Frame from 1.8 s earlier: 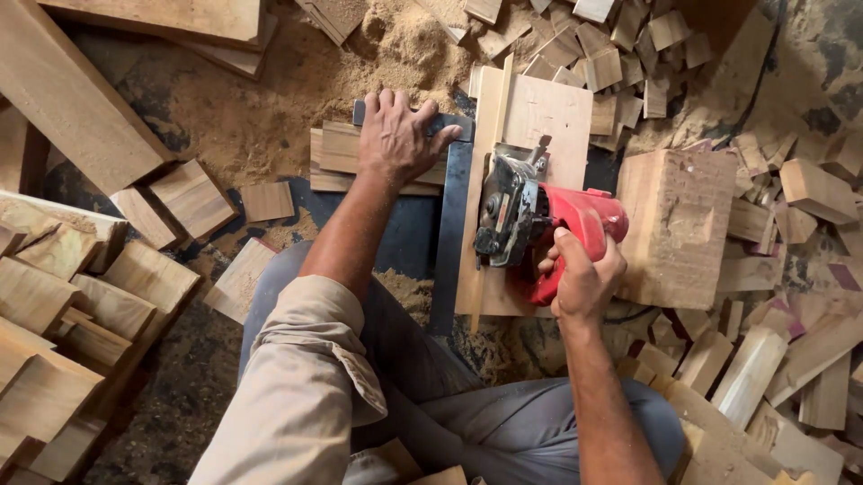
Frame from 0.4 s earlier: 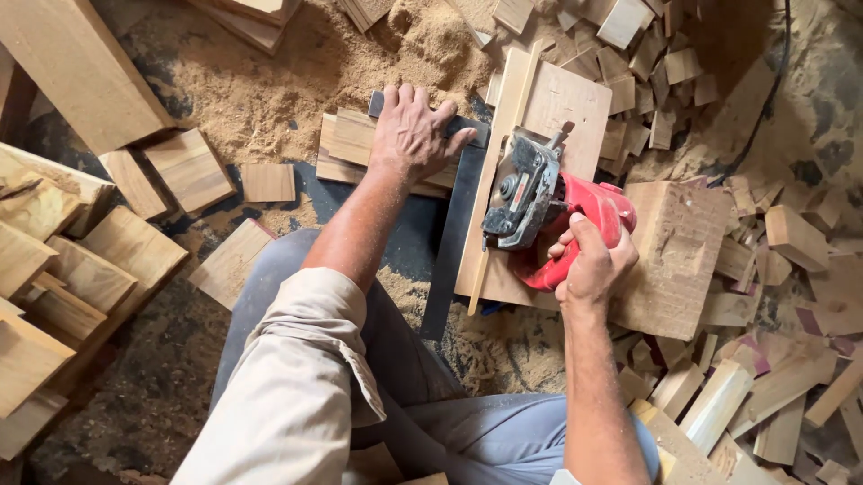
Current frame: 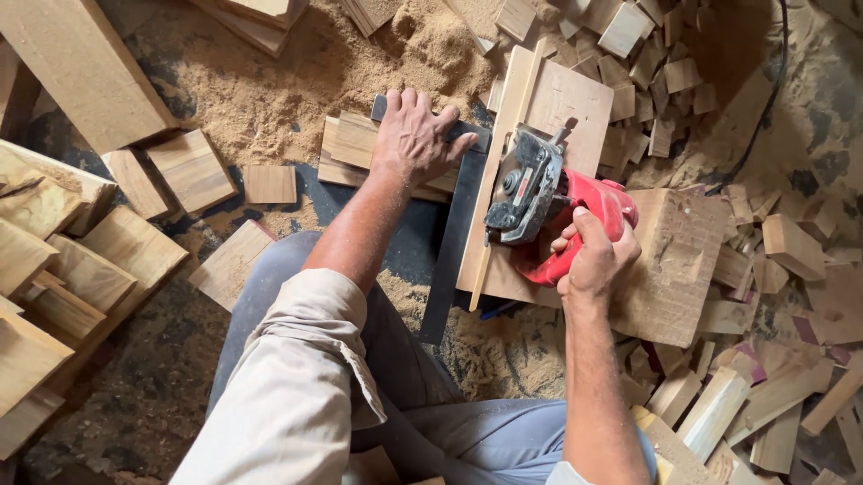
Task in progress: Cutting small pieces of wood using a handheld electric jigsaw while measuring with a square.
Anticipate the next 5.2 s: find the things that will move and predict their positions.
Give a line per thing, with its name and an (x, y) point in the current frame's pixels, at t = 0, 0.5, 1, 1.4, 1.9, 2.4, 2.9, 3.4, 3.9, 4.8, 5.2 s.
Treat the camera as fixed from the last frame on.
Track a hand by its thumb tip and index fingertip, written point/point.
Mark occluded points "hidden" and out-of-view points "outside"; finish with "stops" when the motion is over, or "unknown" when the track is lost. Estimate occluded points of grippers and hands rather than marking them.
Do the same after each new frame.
red electric saw with wooden base: (553, 195) (571, 139) (582, 279) (583, 277) (587, 275) (599, 286) (611, 295) (617, 299) (617, 310) (703, 350) (690, 332)
black metal try square: (461, 209) (465, 208) (483, 210) (536, 268) (483, 303) (559, 347) stops
short wooden plank: (378, 148) (382, 143) (442, 158) (512, 214) (587, 237) stops
small square wood offcut: hidden hidden (552, 173) (552, 173) (552, 173) (550, 170) (715, 71) hidden hidden hidden hidden
small square wood offcut: hidden hidden (523, 144) (523, 144) (523, 144) (523, 144) (523, 144) (527, 137) (677, 40) hidden hidden
left hand: (474, 136)/(445, 116) (480, 132)/(450, 111) (482, 129)/(454, 105) (473, 161)/(442, 115) (386, 198)/(384, 189) (525, 183)/(559, 145) (606, 110)/(644, 59) (517, 156)/(537, 125) (607, 67)/(612, 49) (492, 251)/(543, 218) (543, 251)/(560, 221)
right hand: (585, 210)/(583, 208) (610, 144)/(614, 137) (622, 278)/(624, 271) (621, 264)/(615, 266) (620, 249)/(611, 256) (628, 267)/(617, 274) (635, 285)/(624, 285) (646, 289)/(640, 287) (642, 294)/(634, 293) (723, 368)/(727, 357) (725, 336)/(719, 326)

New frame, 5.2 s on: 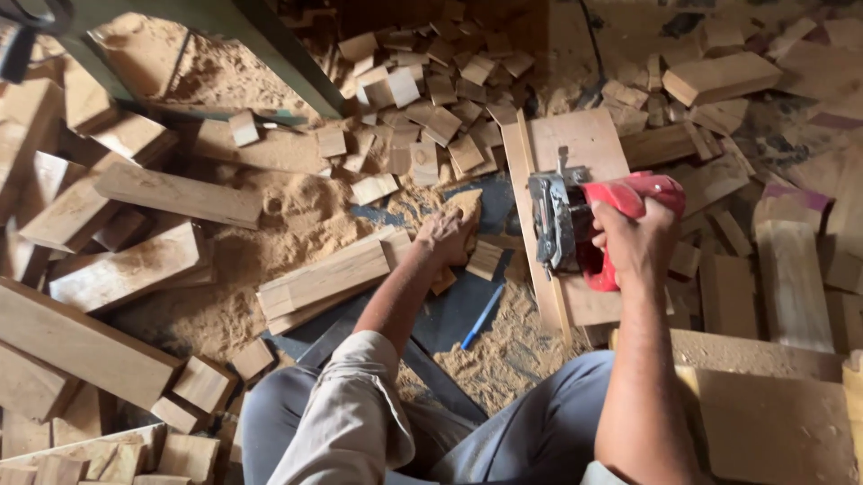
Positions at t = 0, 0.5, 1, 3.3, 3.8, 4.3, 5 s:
red electric saw with wooden base: (583, 222) (591, 199) (567, 208) (606, 186) hidden hidden (590, 188)
short wooden plank: (330, 276) (330, 276) (330, 276) (328, 255) (64, 406) outside outside
left hand: (474, 253)/(475, 224) (456, 270)/(465, 253) (452, 315)/(467, 285) (374, 268)/(357, 214) (124, 393)/(37, 374) outside outside
right hand: (602, 203)/(601, 199) (600, 180)/(598, 180) (577, 179)/(591, 171) (633, 167)/(633, 166) unknown

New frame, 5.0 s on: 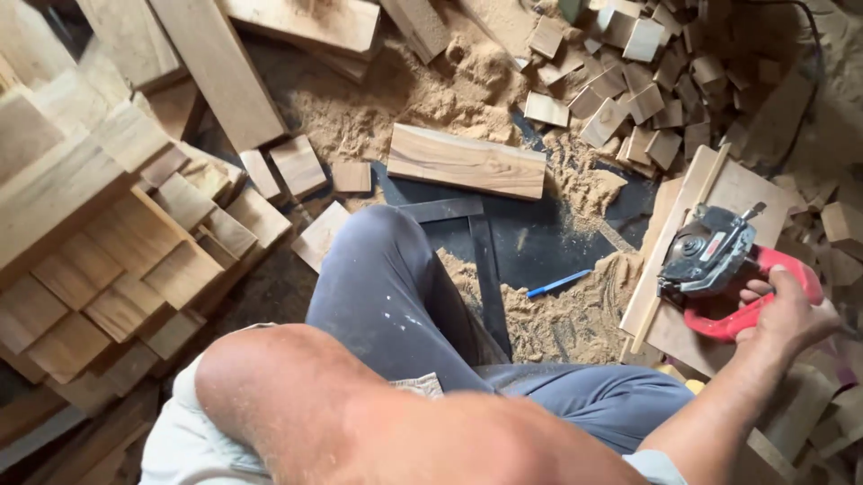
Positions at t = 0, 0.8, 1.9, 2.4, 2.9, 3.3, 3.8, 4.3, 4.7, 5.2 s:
red electric saw with wooden base: (728, 263) (732, 234) hidden hidden hidden (748, 291) (747, 292) (747, 291) (744, 284) (751, 283)
black metal try square: (485, 263) (485, 263) (485, 263) (485, 263) (485, 263) (485, 263) (485, 263) (485, 263) (499, 271) (558, 225)
short wooden plank: (415, 24) (415, 24) outside outside (512, 189) (508, 185) (497, 190) (504, 187) (505, 177) (505, 177)
left hand: (480, 461)/(494, 452) (482, 269)/(499, 263) (437, 31)/(407, 47) (414, 64)/(393, 53) (465, 176)/(491, 156) (463, 209)/(461, 150) (462, 196)/(490, 156) (482, 213)/(496, 150) (447, 222)/(443, 220) (505, 160)/(512, 141)

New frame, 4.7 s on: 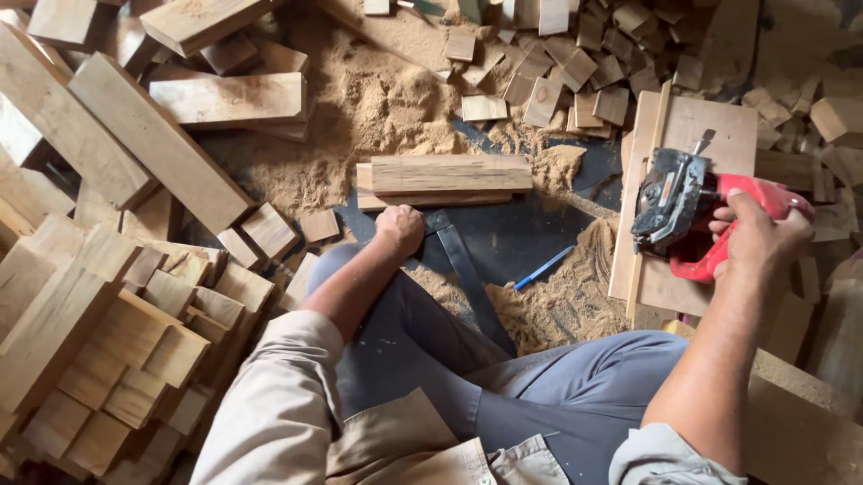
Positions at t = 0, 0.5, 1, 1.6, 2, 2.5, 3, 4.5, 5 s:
red electric saw with wooden base: (693, 209) (698, 206) (686, 197) (546, 202) (541, 204) (538, 198) (534, 196) (531, 179) (529, 166)
black metal try square: (460, 263) (485, 205) (479, 197) (474, 194) (471, 194) stops
short wooden plank: (450, 174) (450, 174) (448, 175) (428, 166) (426, 169) stops
left hand: (410, 230)/(408, 229) (441, 158)/(442, 138) (461, 151)/(448, 127) (467, 140)/(450, 130) (466, 139)/(447, 133) stops
right hand: (737, 189)/(747, 188) (736, 189)/(748, 186) (721, 191)/(738, 180) (571, 205)/(574, 202) (562, 212)/(565, 211) (559, 209)/(562, 208) (558, 206)/(559, 206) (557, 183)/(558, 184) (556, 164)/(555, 162)

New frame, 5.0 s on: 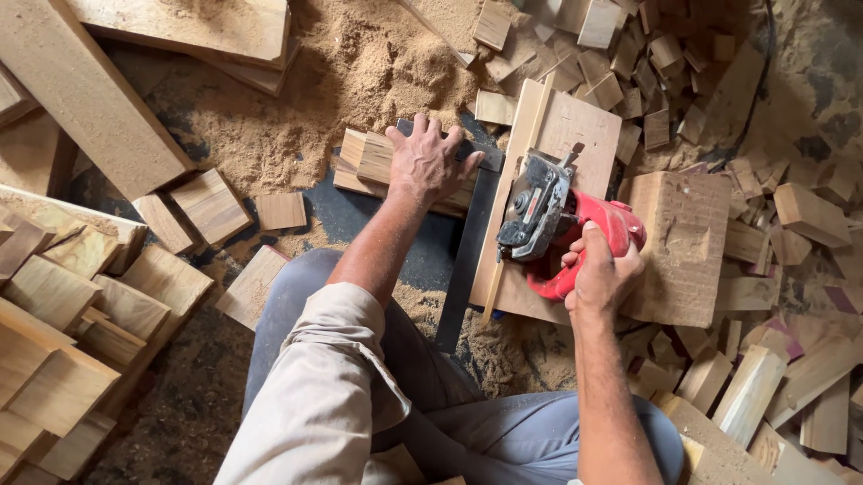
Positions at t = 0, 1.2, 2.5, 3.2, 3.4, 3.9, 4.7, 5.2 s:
red electric saw with wooden base: (560, 216) (708, 282) (723, 283) (735, 287) (728, 290) (729, 292) (725, 284) (720, 282)
black metal try square: (476, 226) (499, 234) (485, 322) (494, 321) (494, 321) (494, 321) (496, 300) (511, 244)
short wooden plank: (418, 171) (455, 178) (445, 185) (466, 190) (447, 196) (484, 186) (483, 201) (483, 201)
left hand: (481, 156)/(454, 137) (497, 161)/(470, 129) (464, 245)/(458, 232) (522, 202)/(538, 149) (447, 232)/(474, 178) (455, 218)/(477, 169) (433, 248)/(434, 231) (473, 162)/(475, 146)
right hand: (593, 224)/(589, 220) (760, 291)/(767, 279) (764, 276)/(766, 267) (776, 282)/(779, 275) (775, 281)/(774, 274) (770, 286)/(771, 278) (769, 272)/(775, 267) (765, 279)/(763, 272)

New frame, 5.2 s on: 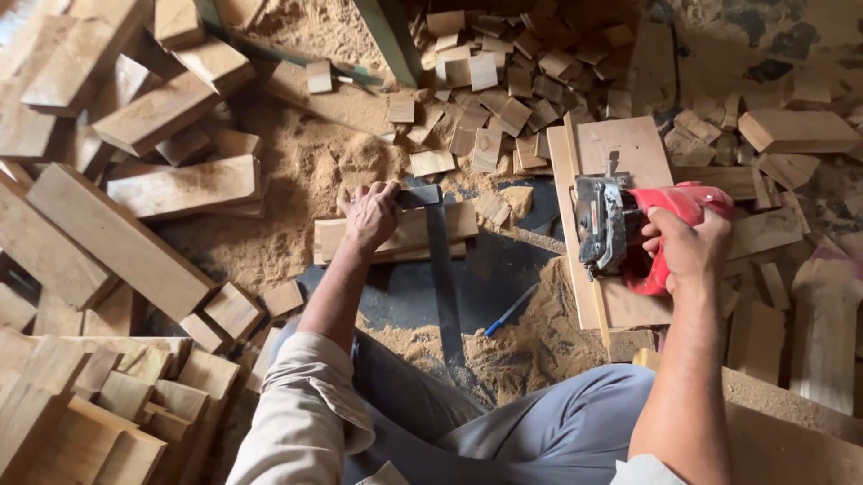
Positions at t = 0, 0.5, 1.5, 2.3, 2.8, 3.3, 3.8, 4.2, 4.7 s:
red electric saw with wooden base: (624, 226) (618, 223) (485, 257) (484, 254) (481, 254) (482, 253) (477, 249) (478, 257) (475, 248)
black metal try square: (441, 256) (441, 251) (425, 255) stops
short wooden plank: (402, 230) (397, 225) (359, 227) stops
left hand: (398, 205)/(397, 192) (420, 200)/(398, 191) (409, 191)/(393, 188) stops
right hand: (656, 209)/(657, 204) (648, 214)/(654, 202) (507, 260)/(510, 259) (504, 257)/(507, 255) (505, 257)/(505, 256) (505, 255)/(507, 252) (502, 250)/(504, 250) (503, 260)/(504, 261) (500, 250)/(500, 248)

